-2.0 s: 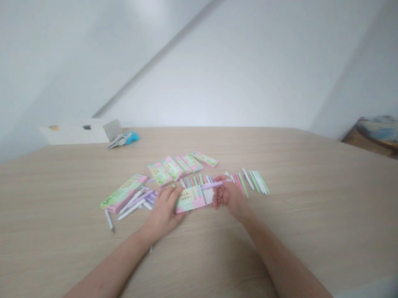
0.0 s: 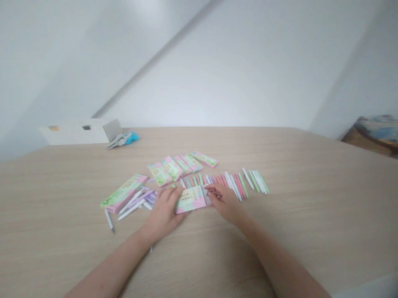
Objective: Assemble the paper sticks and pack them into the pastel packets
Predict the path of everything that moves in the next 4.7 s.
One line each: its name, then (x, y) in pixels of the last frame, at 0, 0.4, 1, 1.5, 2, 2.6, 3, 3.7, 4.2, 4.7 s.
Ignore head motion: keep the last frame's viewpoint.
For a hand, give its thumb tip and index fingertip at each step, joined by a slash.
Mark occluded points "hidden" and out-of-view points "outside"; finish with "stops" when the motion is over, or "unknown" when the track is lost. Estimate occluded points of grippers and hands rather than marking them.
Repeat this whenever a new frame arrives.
pastel pink and green packet with white flap: (190, 199) (191, 198) (189, 193) (189, 193) (189, 193) (187, 192) (188, 192) (187, 192) (187, 191) (184, 187)
left hand: (185, 210)/(185, 190) (184, 210)/(185, 190) (183, 207)/(181, 185) stops
right hand: (210, 193)/(205, 188) (213, 190)/(207, 188) (223, 191)/(220, 191) (219, 196)/(220, 198) (219, 198)/(221, 201) (213, 200)/(212, 198) (208, 200)/(213, 199) (212, 198)/(216, 199) (212, 194)/(213, 198) (215, 191)/(211, 192)

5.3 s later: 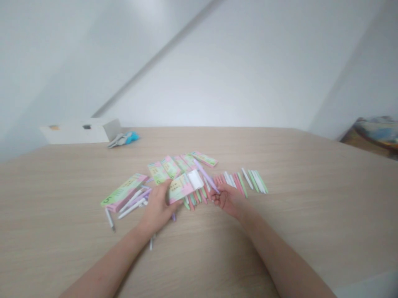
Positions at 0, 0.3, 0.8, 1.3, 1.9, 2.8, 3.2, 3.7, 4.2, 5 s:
pastel pink and green packet with white flap: (183, 185) (185, 189) (185, 190) (185, 190) (186, 192) stops
lavender paper stick: (206, 175) (207, 178) (208, 175) (214, 175) (221, 179) (223, 182) (222, 181) (218, 183) (215, 183) (212, 186)
left hand: (179, 200)/(173, 181) (180, 203)/(177, 182) (180, 203)/(177, 182) (180, 203)/(177, 182) (179, 203)/(178, 182) (178, 205)/(181, 186) (179, 205)/(181, 186) (179, 206)/(183, 187) (178, 205)/(180, 186) (178, 205)/(179, 185)
right hand: (216, 189)/(213, 189) (214, 192)/(210, 191) (212, 188)/(208, 190) (212, 188)/(209, 189) (211, 189)/(209, 187) (210, 181)/(208, 182) (208, 183)/(209, 181) (209, 183)/(208, 183) (211, 181)/(213, 183) (207, 186)/(209, 184)

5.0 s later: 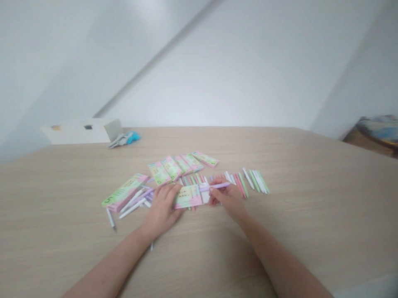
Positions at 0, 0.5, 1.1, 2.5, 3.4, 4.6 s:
lavender paper stick: (215, 187) (210, 186) (209, 187) (204, 189) hidden hidden
right hand: (210, 187)/(212, 185) (212, 183)/(211, 184) (215, 184)/(213, 182) (209, 192)/(205, 188) (212, 192)/(206, 189) (206, 193)/(203, 194)

